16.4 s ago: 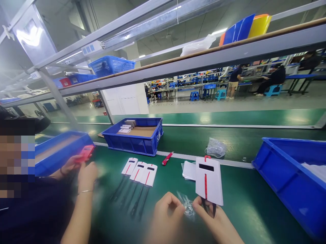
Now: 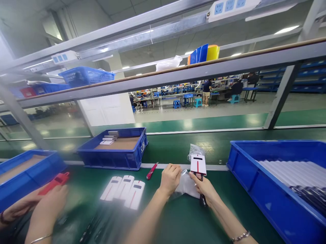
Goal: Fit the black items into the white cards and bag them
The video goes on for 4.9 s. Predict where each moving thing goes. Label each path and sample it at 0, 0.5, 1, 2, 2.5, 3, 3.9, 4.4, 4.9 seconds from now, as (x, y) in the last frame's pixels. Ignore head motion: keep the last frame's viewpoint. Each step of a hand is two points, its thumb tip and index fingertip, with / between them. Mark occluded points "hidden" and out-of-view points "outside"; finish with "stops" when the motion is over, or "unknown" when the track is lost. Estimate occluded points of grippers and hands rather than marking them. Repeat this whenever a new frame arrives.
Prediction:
white card with red stripe and black strap: (198, 165) (194, 163) (191, 166) (180, 177) (181, 181) (180, 181) (186, 179) (179, 181) (176, 184)
clear plastic bag: (181, 184) (177, 184) (161, 185) (169, 219) (173, 233) (173, 229) (179, 224) (166, 211) (179, 224)
left hand: (180, 170)/(182, 171) (184, 176)/(187, 176) (155, 167)/(158, 172) (166, 198)/(167, 211) (172, 206)/(172, 217) (175, 210)/(171, 231) (177, 213)/(178, 225) (184, 222)/(187, 232) (180, 215)/(186, 217)

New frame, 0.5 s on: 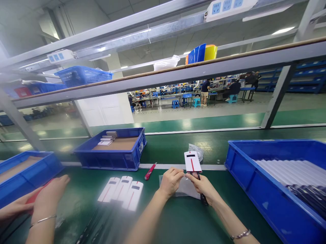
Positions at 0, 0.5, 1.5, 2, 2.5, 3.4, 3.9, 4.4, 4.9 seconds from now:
white card with red stripe and black strap: (193, 163) (189, 166) (178, 178) (179, 182) (178, 181) (183, 179) (177, 182) (174, 185) (172, 189)
clear plastic bag: (176, 184) (159, 186) (166, 221) (171, 235) (171, 230) (177, 226) (164, 212) (177, 225) (184, 226)
left hand: (182, 176)/(186, 176) (153, 168)/(156, 173) (164, 199)/(164, 212) (170, 207)/(170, 219) (173, 211)/(169, 232) (175, 214)/(175, 226) (182, 223)/(185, 233) (178, 216)/(184, 218) (183, 227)/(183, 217)

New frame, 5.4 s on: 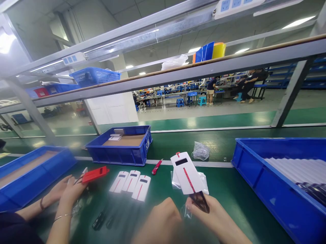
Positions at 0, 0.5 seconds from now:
white card with red stripe and black strap: (187, 174) (195, 170)
left hand: (114, 183)/(118, 190) (187, 211)/(185, 217)

